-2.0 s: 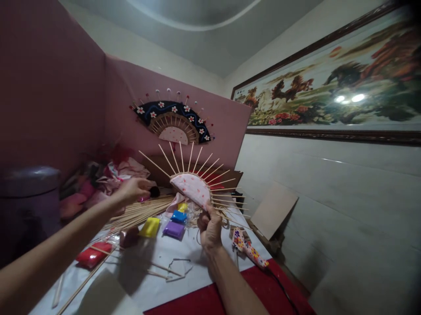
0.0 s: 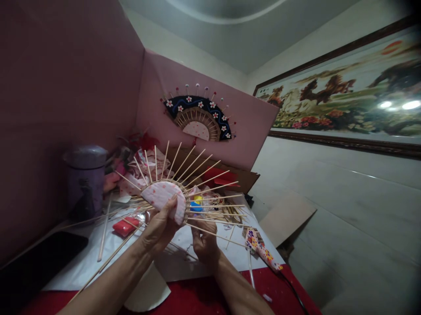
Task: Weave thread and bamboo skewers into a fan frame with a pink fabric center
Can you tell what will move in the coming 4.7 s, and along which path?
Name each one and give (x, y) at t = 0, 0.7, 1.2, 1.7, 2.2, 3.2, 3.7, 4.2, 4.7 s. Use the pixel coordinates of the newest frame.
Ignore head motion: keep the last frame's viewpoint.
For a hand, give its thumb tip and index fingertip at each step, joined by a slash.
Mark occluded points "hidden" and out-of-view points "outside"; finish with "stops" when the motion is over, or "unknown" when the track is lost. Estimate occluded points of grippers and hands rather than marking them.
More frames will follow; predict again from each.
bamboo skewer fan frame with pink fabric center: (166, 198) (160, 195) stops
length of jute twine: (190, 247) (193, 220) (206, 216) (207, 217) (206, 219) (207, 221) (207, 221) (208, 222) (197, 227)
right hand: (192, 224)/(182, 221) (194, 218)/(196, 225) (222, 207)/(225, 214) (224, 204)/(227, 210) (209, 211)/(214, 216) (228, 206)/(229, 214) (239, 198)/(237, 212) (230, 202)/(226, 216) (197, 218)/(193, 229)

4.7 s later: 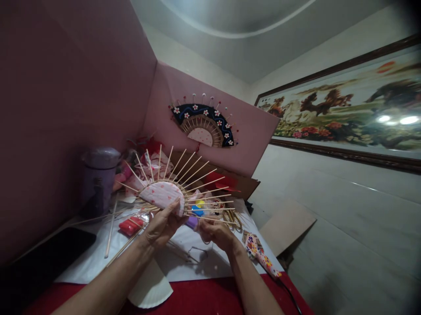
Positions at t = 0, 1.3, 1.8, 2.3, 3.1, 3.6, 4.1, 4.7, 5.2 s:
bamboo skewer fan frame with pink fabric center: (164, 195) (166, 195) (165, 195) (169, 196) (169, 196) (171, 196) (175, 199) stops
length of jute twine: (199, 229) (214, 223) (212, 225) (187, 243) (182, 240) (181, 247) (190, 231) (191, 232) (189, 229)
left hand: (180, 201)/(182, 199) (181, 202)/(183, 199) (181, 201)/(183, 200) (183, 201)/(186, 204) (185, 201)/(184, 207) (185, 203)/(190, 203) (192, 207)/(192, 206) (191, 209)/(194, 207) (187, 206)/(193, 206)
right hand: (201, 220)/(196, 231) (232, 218)/(231, 227) (230, 234)/(233, 243) (189, 290)/(186, 290) (190, 267)/(183, 270) (182, 227)/(178, 219) (182, 225)/(184, 217) (186, 228)/(184, 219) (187, 227)/(185, 226)

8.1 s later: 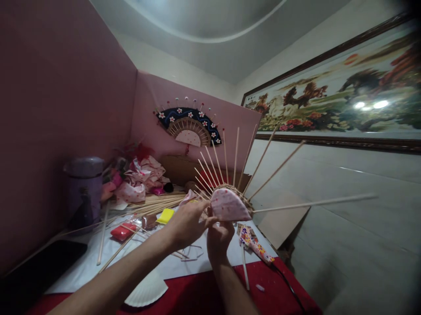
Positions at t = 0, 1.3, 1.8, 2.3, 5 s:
bamboo skewer fan frame with pink fabric center: (230, 203) (256, 212) (254, 212) (255, 211) (248, 209)
length of jute twine: (203, 215) (195, 194) (197, 247) hidden (175, 168)
left hand: (213, 220)/(215, 215) (177, 174)/(180, 176) (142, 194)/(143, 196) unknown

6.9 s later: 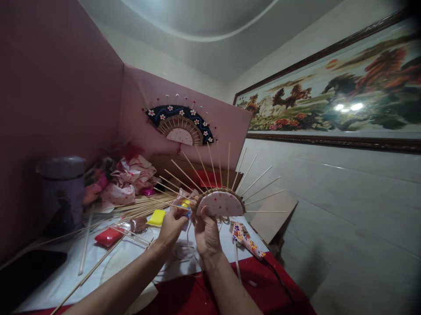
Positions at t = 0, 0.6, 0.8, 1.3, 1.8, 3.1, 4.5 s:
bamboo skewer fan frame with pink fabric center: (221, 202) (218, 205) (217, 205) (215, 206) (215, 206) (216, 203) (210, 205)
length of jute twine: (187, 242) (190, 249) (188, 251) (187, 256) (184, 255) hidden (164, 265)
left hand: (191, 217)/(188, 213) (192, 217)/(190, 214) (192, 220)/(190, 218) (192, 217)/(181, 225) (190, 214)/(185, 221) unknown
right hand: (202, 206)/(201, 204) (200, 208)/(199, 207) (198, 209)/(198, 207) (197, 210)/(198, 210) (191, 207)/(194, 206) (205, 200)/(200, 206) (198, 203)/(193, 208)

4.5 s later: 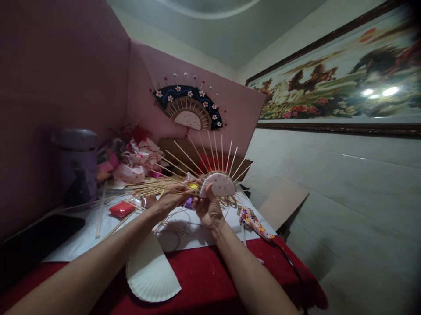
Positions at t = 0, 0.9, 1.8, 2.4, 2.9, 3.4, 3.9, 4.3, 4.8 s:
length of jute twine: (172, 235) (165, 231) (164, 231) (171, 231) (167, 235) (168, 235) (168, 236) (171, 239) (172, 240)
half white paper plate: (150, 273) (150, 273) (150, 273) (147, 263) (148, 283) stops
left hand: (197, 190)/(193, 197) (161, 177)/(164, 179) (172, 183)/(168, 186) (186, 205)/(186, 207) (195, 197)/(198, 196) (192, 194)/(192, 194) (193, 194)/(186, 199) (193, 194)/(191, 190) (198, 194)/(196, 195)
right hand: (206, 182)/(201, 187) (211, 182)/(211, 189) (207, 183)/(203, 189) (206, 183)/(195, 185) (205, 184)/(195, 184) (205, 183)/(200, 192) (205, 184)/(199, 199) stops

